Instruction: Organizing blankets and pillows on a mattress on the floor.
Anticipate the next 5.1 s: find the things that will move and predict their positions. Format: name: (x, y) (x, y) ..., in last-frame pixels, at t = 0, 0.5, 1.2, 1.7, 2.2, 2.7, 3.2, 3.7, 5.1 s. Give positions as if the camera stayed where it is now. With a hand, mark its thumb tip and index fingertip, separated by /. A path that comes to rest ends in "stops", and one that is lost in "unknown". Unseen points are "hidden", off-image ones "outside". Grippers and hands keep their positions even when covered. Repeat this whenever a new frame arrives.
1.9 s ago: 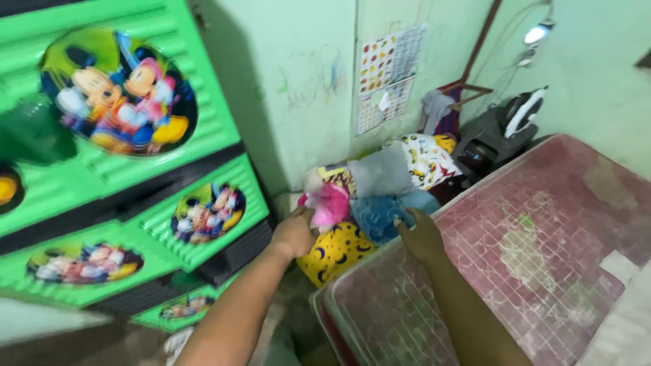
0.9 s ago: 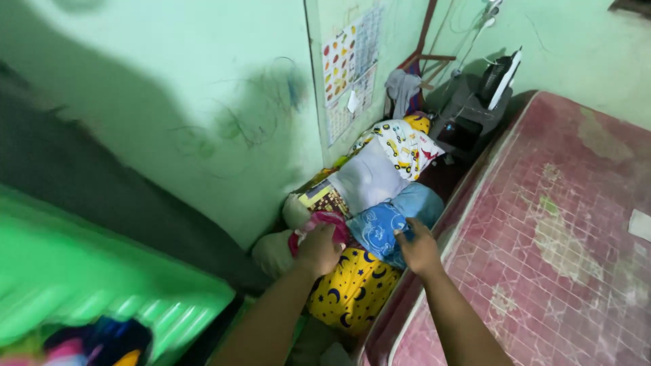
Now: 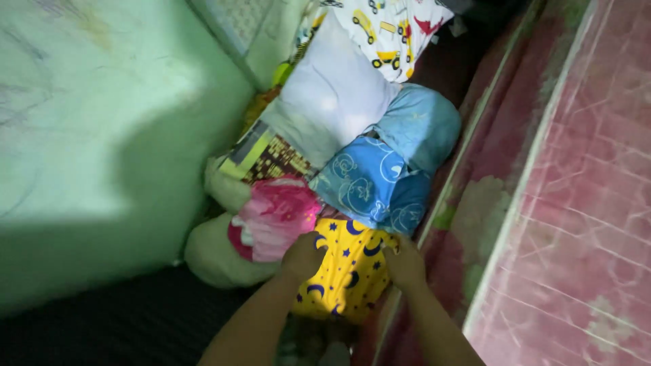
blue patterned pillow: (392, 161) (392, 161) (367, 165) outside outside outside stops
yellow moon-and-star pillow: (346, 269) (346, 269) (346, 269) (346, 269) (346, 269) (346, 269) (346, 269) (338, 220) outside
left hand: (324, 247)/(316, 233) (336, 176)/(330, 168) (304, 174)/(307, 162) outside outside (397, 227)/(384, 200) (316, 220)/(311, 210) (314, 206)/(310, 201) outside
right hand: (384, 245)/(396, 233) (375, 220)/(380, 219) (401, 187)/(414, 169) outside outside (521, 279)/(548, 256) (367, 216)/(380, 205) (361, 206)/(386, 203) outside

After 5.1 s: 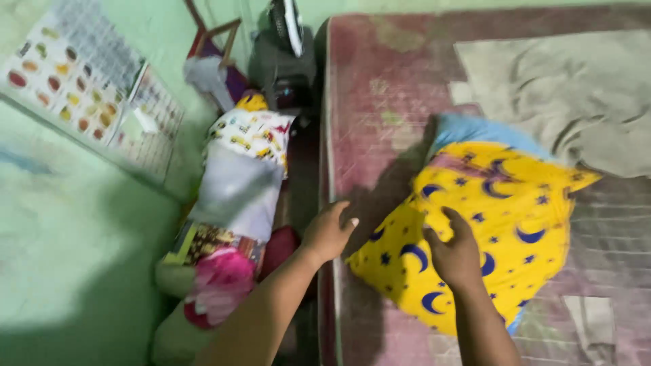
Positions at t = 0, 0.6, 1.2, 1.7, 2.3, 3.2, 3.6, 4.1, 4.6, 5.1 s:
white city-print pillow: (232, 203) (232, 203) (232, 203) (232, 203) (287, 198) (539, 195) (588, 247) hidden hidden hidden
maroon pillow: (280, 249) (280, 249) (280, 249) (280, 249) (280, 249) (280, 249) (280, 249) (280, 249) (280, 249) (274, 233)
left hand: (354, 222)/(344, 203) (221, 248)/(213, 236) (202, 227)/(202, 223) (182, 214)/(143, 204) (217, 202)/(227, 204) (382, 133)/(402, 84) (444, 227)/(459, 195) (277, 135)/(274, 120) (243, 221)/(237, 214) (255, 242)/(254, 225)
right hand: (427, 230)/(447, 211) (266, 233)/(276, 211) (234, 202)/(242, 185) (253, 213)/(262, 205) (253, 186)/(255, 179) unknown

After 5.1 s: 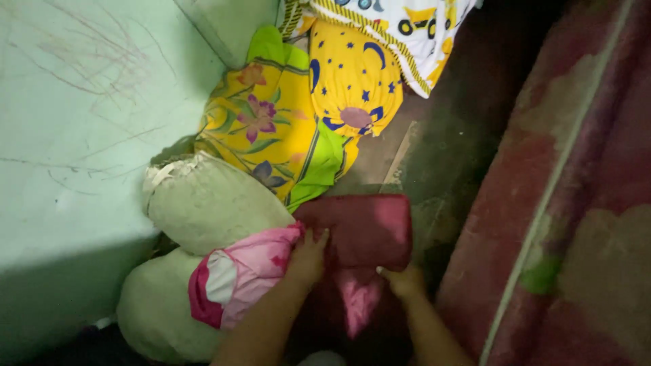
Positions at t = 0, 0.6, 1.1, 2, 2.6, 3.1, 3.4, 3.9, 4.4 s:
maroon pillow: (354, 259) outside hidden hidden hidden hidden hidden hidden hidden
pink cloth: (244, 272) (363, 253) hidden hidden hidden hidden hidden hidden hidden
cream bolster: (193, 249) (193, 249) (193, 249) (193, 249) (193, 249) (193, 249) (193, 249) (193, 249) (251, 270)
left hand: (319, 259)/(324, 230) (386, 220)/(375, 206) unknown
right hand: (376, 266)/(397, 253) (472, 348)/(495, 296) unknown

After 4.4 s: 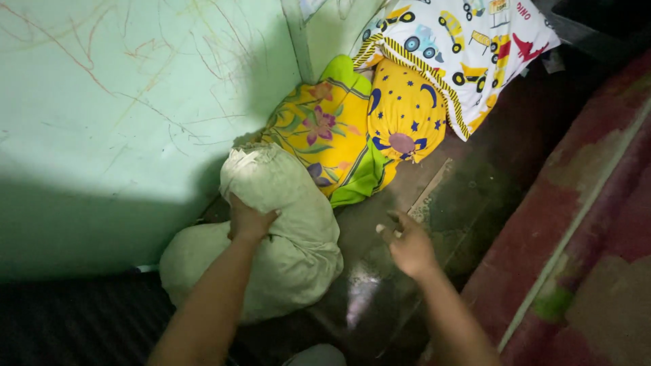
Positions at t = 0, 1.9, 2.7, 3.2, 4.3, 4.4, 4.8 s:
cream bolster: (267, 239) outside outside stops
yellow and green floral pillow: (325, 132) (325, 132) (325, 132) (325, 132) (312, 111) (315, 108) (362, 180)

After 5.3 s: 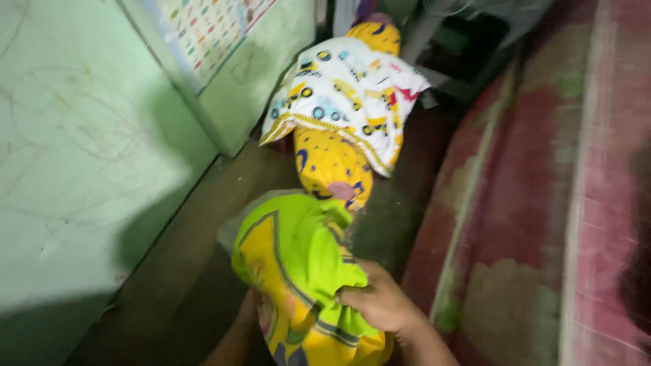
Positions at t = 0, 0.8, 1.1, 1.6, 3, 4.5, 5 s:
yellow and green floral pillow: (300, 280) outside outside outside outside stops
left hand: (259, 282)/(274, 280) outside outside outside unknown

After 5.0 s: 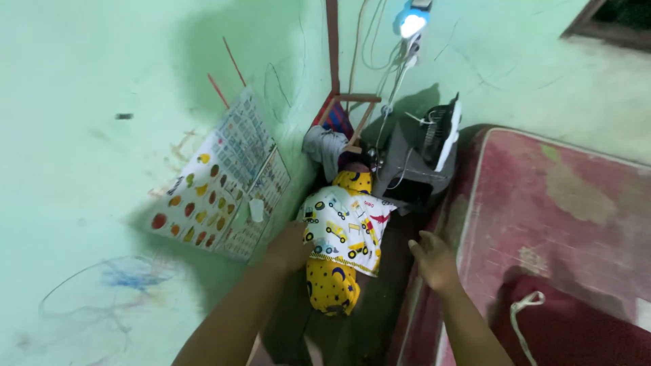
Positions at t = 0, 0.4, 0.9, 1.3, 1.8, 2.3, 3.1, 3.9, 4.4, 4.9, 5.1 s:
white truck-print pillow: (344, 226) (344, 226) (348, 237) (353, 243) (361, 243) (564, 258) outside outside outside hidden hidden
left hand: (314, 242)/(306, 224) (315, 246)/(308, 237) (321, 250)/(307, 233) (318, 245)/(314, 237) (324, 228)/(316, 217) (499, 223)/(491, 210) outside outside (413, 149)/(410, 116) (291, 141)/(284, 119) (292, 163)/(287, 146)
right hand: (412, 242)/(423, 233) (383, 245)/(392, 240) (365, 257)/(385, 253) (375, 257)/(380, 256) (407, 251)/(416, 248) outside outside outside (547, 183)/(568, 170) (375, 140)/(390, 127) (358, 159)/(371, 147)

